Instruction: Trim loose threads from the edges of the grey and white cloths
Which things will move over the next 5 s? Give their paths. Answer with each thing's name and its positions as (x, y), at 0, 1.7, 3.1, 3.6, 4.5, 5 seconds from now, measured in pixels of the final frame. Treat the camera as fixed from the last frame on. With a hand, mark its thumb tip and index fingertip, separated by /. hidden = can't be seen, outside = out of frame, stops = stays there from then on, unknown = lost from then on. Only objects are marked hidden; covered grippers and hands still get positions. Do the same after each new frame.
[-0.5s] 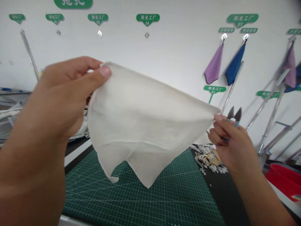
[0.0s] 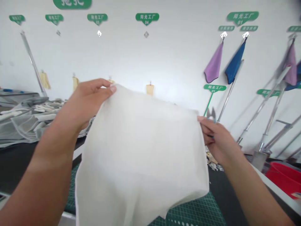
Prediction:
off-white rectangular cloth: (141, 154) (146, 188) (147, 188) (147, 186) (137, 141) (125, 124)
blue-handled thread snips: (212, 119) hidden hidden (173, 149) (169, 153) (198, 129)
left hand: (117, 89)/(116, 92) (168, 143)/(169, 145) (168, 146)/(169, 147) (167, 141)/(168, 143) (132, 84)/(136, 84) (98, 61)/(104, 59)
right hand: (200, 118)/(212, 131) (172, 145)/(172, 151) (170, 147)/(171, 152) (167, 149)/(171, 153) (163, 157)/(168, 161) (188, 129)/(190, 131)

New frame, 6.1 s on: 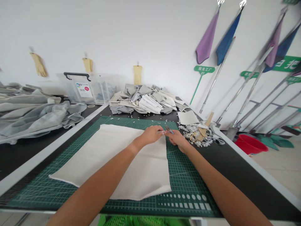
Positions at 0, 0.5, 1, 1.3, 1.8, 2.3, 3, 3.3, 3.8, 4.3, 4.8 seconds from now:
left hand: (164, 133)/(164, 132) (161, 132)/(162, 132) stops

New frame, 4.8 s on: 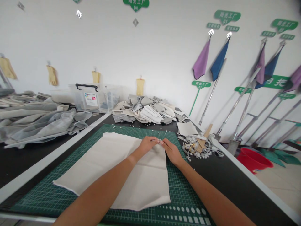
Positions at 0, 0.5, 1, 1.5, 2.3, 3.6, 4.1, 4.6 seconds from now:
off-white rectangular cloth: (121, 164) (121, 165) (121, 165) (121, 164) (122, 164) (145, 129) (146, 113) (143, 118)
left hand: (159, 141)/(161, 143) (159, 141)/(160, 142) (159, 141)/(160, 143) (159, 141)/(160, 143) (159, 142)/(160, 142) (114, 106)/(114, 107) (98, 78)/(99, 81) (97, 78)/(100, 80)
right hand: (163, 142)/(163, 146) (163, 143)/(162, 147) (162, 142)/(162, 147) (163, 142)/(163, 147) (165, 141)/(165, 144) (191, 102)/(190, 103) (201, 82)/(202, 85) (194, 87)/(196, 91)

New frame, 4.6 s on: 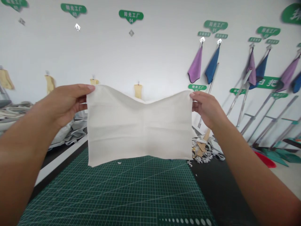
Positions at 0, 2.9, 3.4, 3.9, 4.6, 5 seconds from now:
off-white rectangular cloth: (141, 127) (65, 121) (65, 127) stops
light grey fuzzy cloth: hidden (146, 116) (146, 118) (156, 110) (148, 166) (150, 165)
left hand: (95, 89)/(98, 90) (81, 127)/(77, 125) (104, 122)/(103, 117) (128, 126)/(129, 126) (144, 145)/(147, 147) (129, 139)/(132, 142)
right hand: (189, 94)/(191, 97) (151, 121)/(154, 115) (150, 120)/(151, 120) (158, 112)/(157, 113) (156, 151)/(152, 151) (169, 147)/(166, 150)

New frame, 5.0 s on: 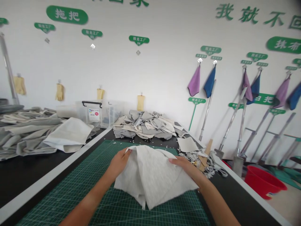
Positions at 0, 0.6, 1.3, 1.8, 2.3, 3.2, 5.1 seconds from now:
light grey fuzzy cloth: (153, 176) (144, 191) (161, 171) (173, 172) (143, 191) (146, 190) hidden
left hand: (132, 149)/(135, 151) (145, 155)/(149, 155) (133, 171)/(129, 176) (115, 155)/(117, 152) unknown
right hand: (171, 159)/(168, 161) (150, 173)/(151, 172) (181, 149)/(179, 151) (198, 146)/(195, 146) (173, 169)/(172, 168) (168, 164)/(171, 164) unknown

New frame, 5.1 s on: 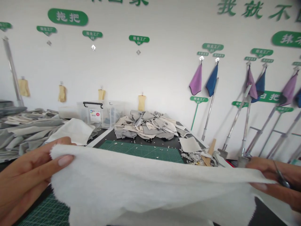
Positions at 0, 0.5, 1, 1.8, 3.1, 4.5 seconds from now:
blue-handled thread snips: hidden hidden (217, 155) (147, 154) (150, 158) (150, 158)
light grey fuzzy cloth: hidden hidden (157, 183) (143, 192) (145, 206) (144, 202)

